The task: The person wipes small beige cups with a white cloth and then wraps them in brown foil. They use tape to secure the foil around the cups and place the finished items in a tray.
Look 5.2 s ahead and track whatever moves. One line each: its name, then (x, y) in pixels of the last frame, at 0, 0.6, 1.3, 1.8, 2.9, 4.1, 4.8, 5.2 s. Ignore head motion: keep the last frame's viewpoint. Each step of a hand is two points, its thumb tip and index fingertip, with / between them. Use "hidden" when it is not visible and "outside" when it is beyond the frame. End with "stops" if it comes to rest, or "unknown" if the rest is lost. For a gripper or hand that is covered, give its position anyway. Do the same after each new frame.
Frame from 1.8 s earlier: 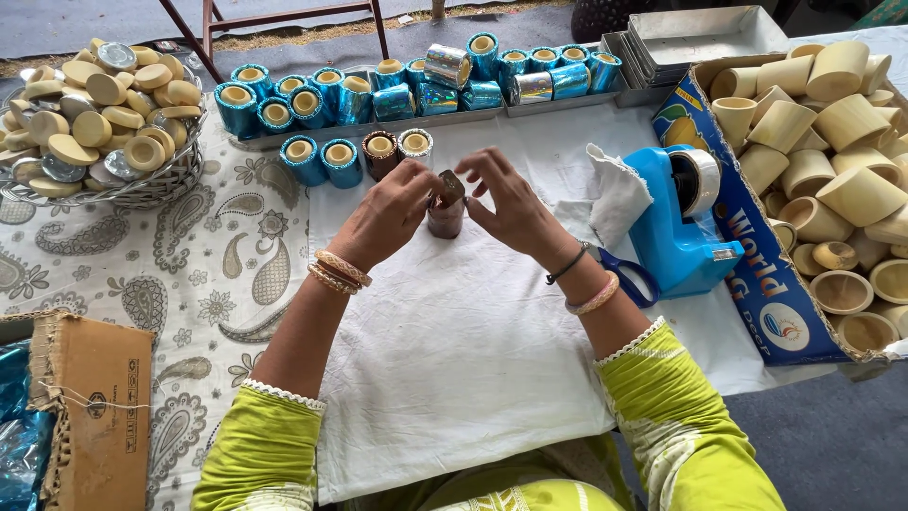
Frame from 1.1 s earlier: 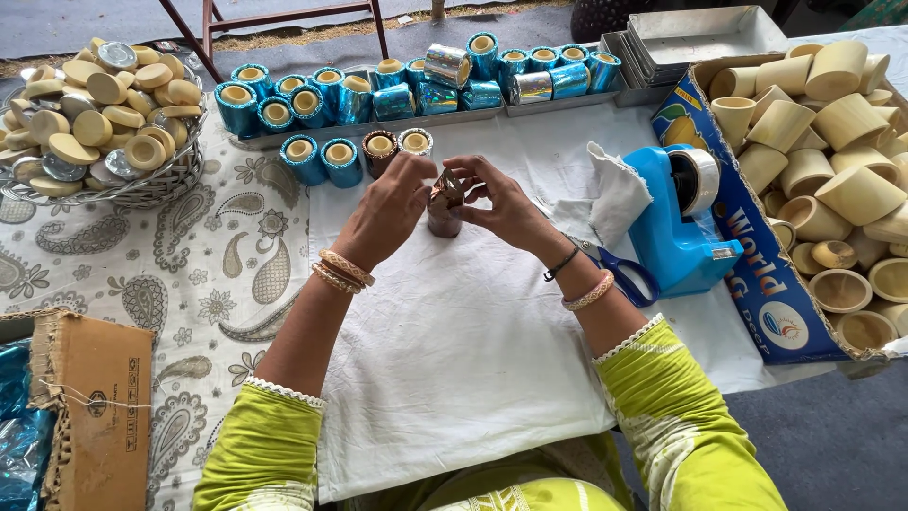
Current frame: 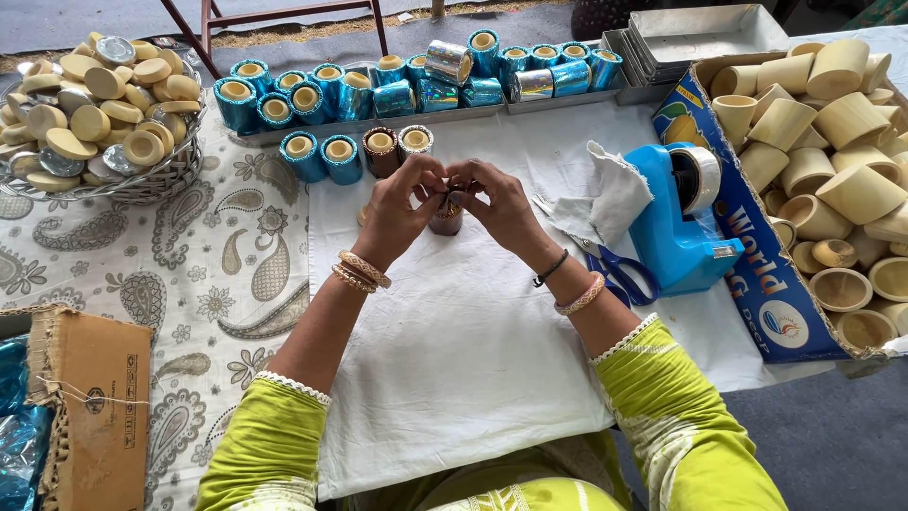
left hand: (446, 194)/(440, 174) (446, 201)/(438, 168) (444, 190)/(439, 168) (438, 188)/(431, 164) (430, 203)/(431, 163) (433, 210)/(439, 195) (440, 218)/(444, 203) (439, 218)/(443, 209)
right hand: (449, 198)/(446, 172) (446, 198)/(444, 177) (448, 195)/(451, 175) (443, 201)/(444, 177) (443, 208)/(417, 181) (471, 206)/(460, 207) (451, 225)/(448, 209) (451, 224)/(446, 210)

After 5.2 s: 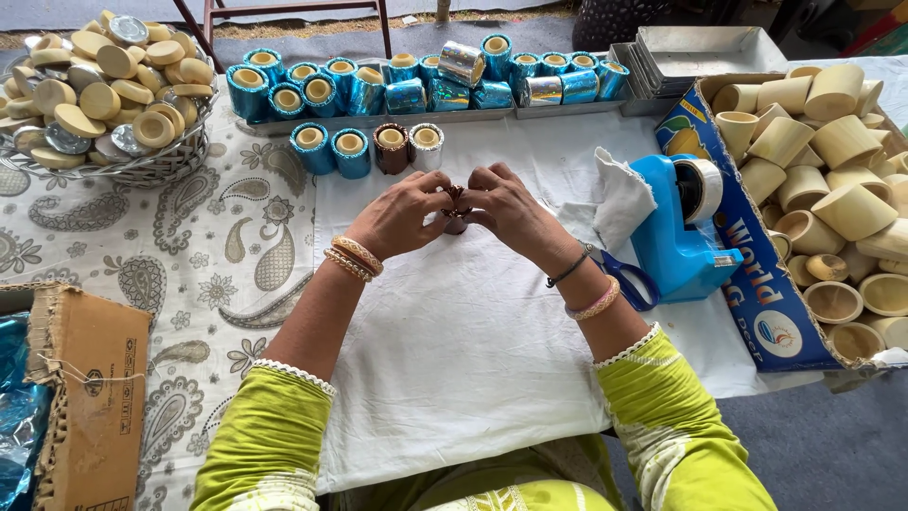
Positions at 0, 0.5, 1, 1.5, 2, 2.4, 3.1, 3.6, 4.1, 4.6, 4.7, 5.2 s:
left hand: (448, 218)/(453, 209) (445, 220)/(451, 202) (455, 198)/(442, 193) (451, 195)/(441, 193) (442, 214)/(446, 204) (447, 229)/(444, 210) (440, 229)/(448, 201) (441, 224)/(446, 214) (445, 231)/(452, 211) (433, 225)/(440, 213) (437, 230)/(448, 212) (442, 234)/(445, 224)
right hand: (460, 225)/(456, 211) (462, 225)/(461, 205) (458, 196)/(459, 189) (458, 197)/(459, 190) (463, 202)/(465, 190) (460, 222)/(454, 210) (462, 215)/(458, 206) (461, 223)/(457, 216) (466, 224)/(461, 215) (449, 212)/(436, 189) (446, 211)/(443, 193) (448, 208)/(456, 198)

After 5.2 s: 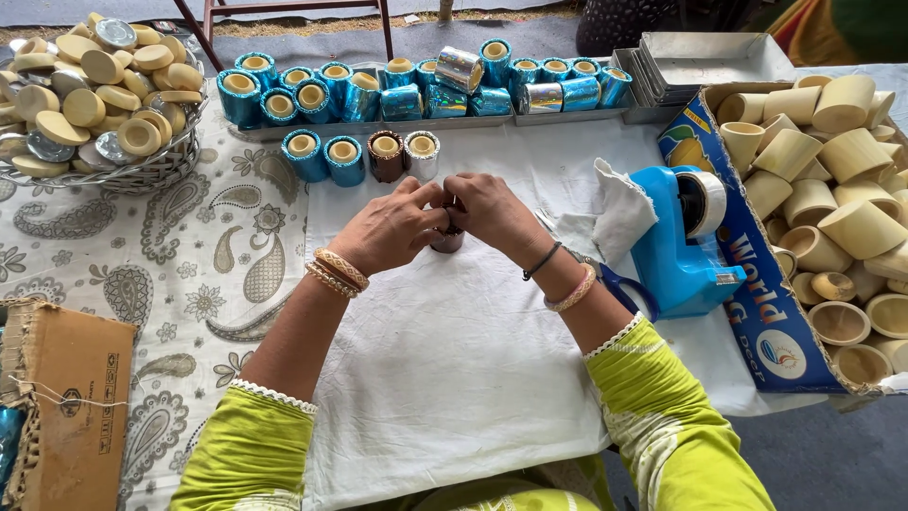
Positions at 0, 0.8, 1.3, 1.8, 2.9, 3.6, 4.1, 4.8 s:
left hand: (437, 241)/(440, 231) (434, 231)/(437, 216) (442, 213)/(431, 211) (435, 219)/(438, 215) (432, 241)/(436, 227) (443, 205)/(429, 205) (444, 211)/(434, 211) (441, 209)/(436, 203)
right hand: (444, 215)/(452, 204) (451, 212)/(456, 203) (448, 216)/(447, 207) (449, 209)/(446, 198) (460, 237)/(460, 230) (447, 207)/(445, 201) (451, 210)/(452, 202) (451, 207)/(456, 201)

